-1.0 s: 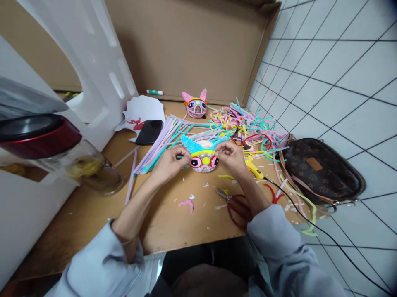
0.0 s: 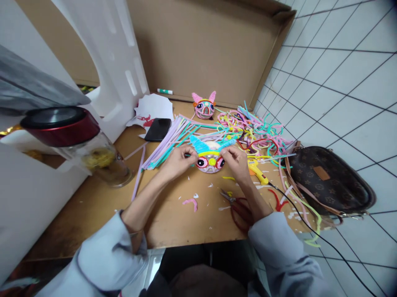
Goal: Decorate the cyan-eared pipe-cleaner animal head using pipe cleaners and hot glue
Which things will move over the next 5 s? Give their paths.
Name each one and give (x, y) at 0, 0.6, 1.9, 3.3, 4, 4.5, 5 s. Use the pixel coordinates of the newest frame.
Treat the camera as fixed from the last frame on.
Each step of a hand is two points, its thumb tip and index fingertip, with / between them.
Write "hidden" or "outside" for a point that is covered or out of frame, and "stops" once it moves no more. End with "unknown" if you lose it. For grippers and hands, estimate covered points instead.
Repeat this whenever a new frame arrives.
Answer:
left hand: (196, 159)/(195, 161) (196, 160)/(195, 162) (201, 158)/(195, 151) (202, 160)/(200, 154) (205, 157)/(192, 149) (205, 157)/(196, 158) (200, 158)/(208, 156)
right hand: (222, 152)/(220, 158) (213, 153)/(221, 159) stops

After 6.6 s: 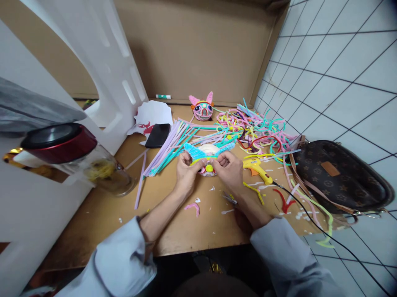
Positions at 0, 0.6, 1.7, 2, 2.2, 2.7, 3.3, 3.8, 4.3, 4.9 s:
left hand: (206, 160)/(187, 162) (205, 159)/(197, 154) (205, 160)/(197, 154) (203, 159)/(196, 155) (204, 159)/(196, 154) (207, 161)/(199, 152) (205, 160)/(198, 154) stops
right hand: (211, 160)/(218, 165) (220, 154)/(221, 160) (215, 159)/(224, 160) (218, 158)/(223, 160) (216, 161)/(223, 160) (217, 163)/(223, 161) stops

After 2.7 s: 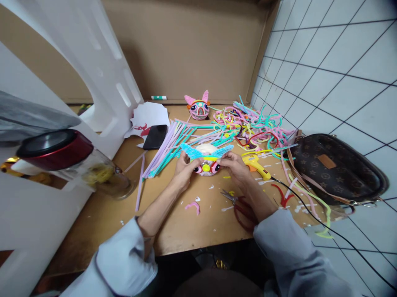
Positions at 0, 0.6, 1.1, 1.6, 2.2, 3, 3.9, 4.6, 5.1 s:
right hand: (215, 161)/(221, 160) (214, 161)/(221, 159) (216, 162)/(220, 160) (214, 164)/(222, 160) (216, 163)/(222, 160) (219, 161)/(223, 160) (217, 161)/(222, 161) (210, 158)/(223, 154) (218, 153)/(230, 157)

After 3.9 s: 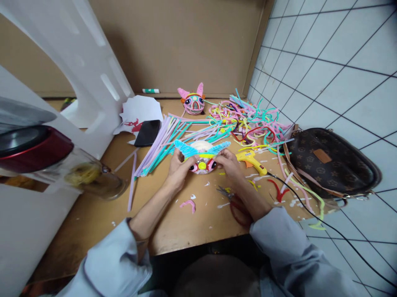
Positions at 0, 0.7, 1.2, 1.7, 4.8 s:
right hand: (212, 157)/(218, 157) (205, 154)/(219, 150) (213, 149)/(226, 152) (213, 150)/(227, 143) (210, 164)/(198, 165)

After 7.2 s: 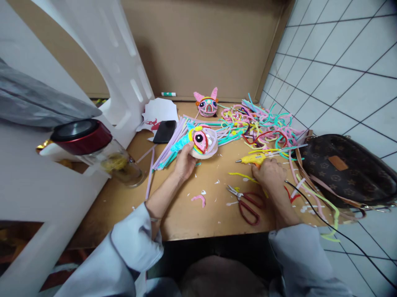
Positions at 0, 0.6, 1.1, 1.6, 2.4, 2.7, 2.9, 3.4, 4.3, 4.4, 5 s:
cyan-eared pipe-cleaner animal head: (202, 142) (201, 140) (202, 143) (203, 145) (204, 145) (202, 144) (202, 143) (207, 146) (214, 162) stops
yellow hot glue gun: (256, 158) (241, 153) (232, 157) (230, 157) (229, 159) (239, 156) (252, 149) (255, 154) (260, 164) stops
left hand: (195, 141)/(196, 141) (193, 139)/(196, 140) (197, 140)/(199, 141) (199, 141)/(201, 144) (200, 142)/(201, 143) (198, 141)/(200, 143) (197, 140)/(198, 140) (204, 146)/(202, 146) (213, 166)/(210, 149) (213, 166)/(212, 150) (214, 167)/(213, 148)
right hand: (255, 165)/(265, 164) (234, 158)/(240, 151) (230, 161)/(234, 155) (228, 161)/(233, 155) (229, 161)/(233, 158) (234, 161)/(241, 155) (247, 156)/(258, 147) unknown

